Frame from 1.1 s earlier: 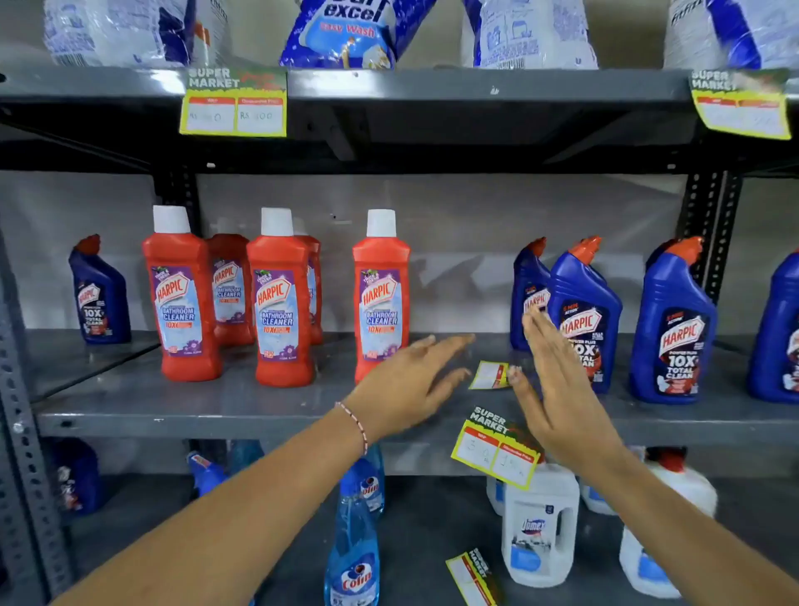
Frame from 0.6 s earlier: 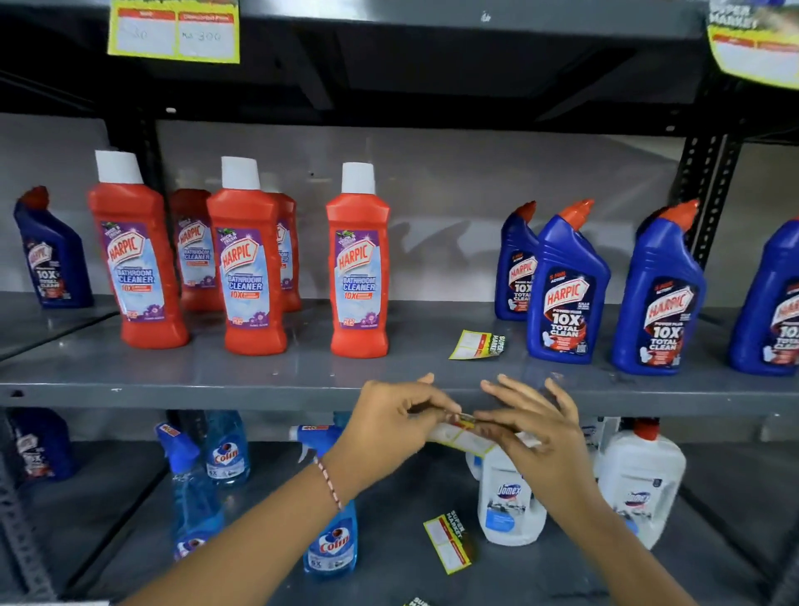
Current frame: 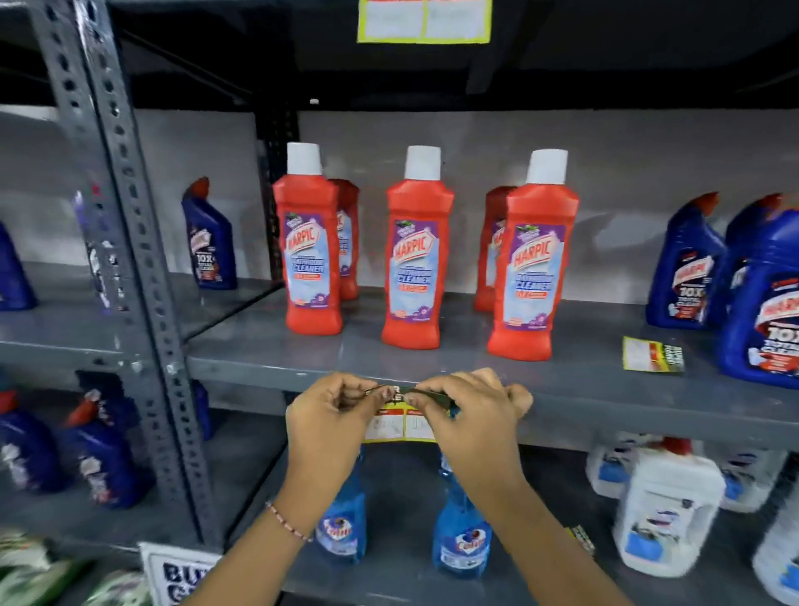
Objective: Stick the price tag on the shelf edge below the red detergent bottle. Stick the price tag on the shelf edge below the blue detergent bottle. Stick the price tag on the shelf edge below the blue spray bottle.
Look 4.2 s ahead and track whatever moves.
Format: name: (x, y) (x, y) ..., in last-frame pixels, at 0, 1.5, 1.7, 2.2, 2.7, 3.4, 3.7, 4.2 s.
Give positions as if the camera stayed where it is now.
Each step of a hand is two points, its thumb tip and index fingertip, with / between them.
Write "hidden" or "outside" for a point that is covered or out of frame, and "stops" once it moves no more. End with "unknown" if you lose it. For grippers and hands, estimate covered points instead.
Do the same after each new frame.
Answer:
yellow and green price tag: (653, 356) outside outside outside outside hidden hidden hidden
left hand: (385, 393)/(380, 392) outside outside outside (658, 570)/(651, 560) outside outside (373, 602)/outside
right hand: (412, 394)/(420, 394) outside outside outside outside outside outside outside

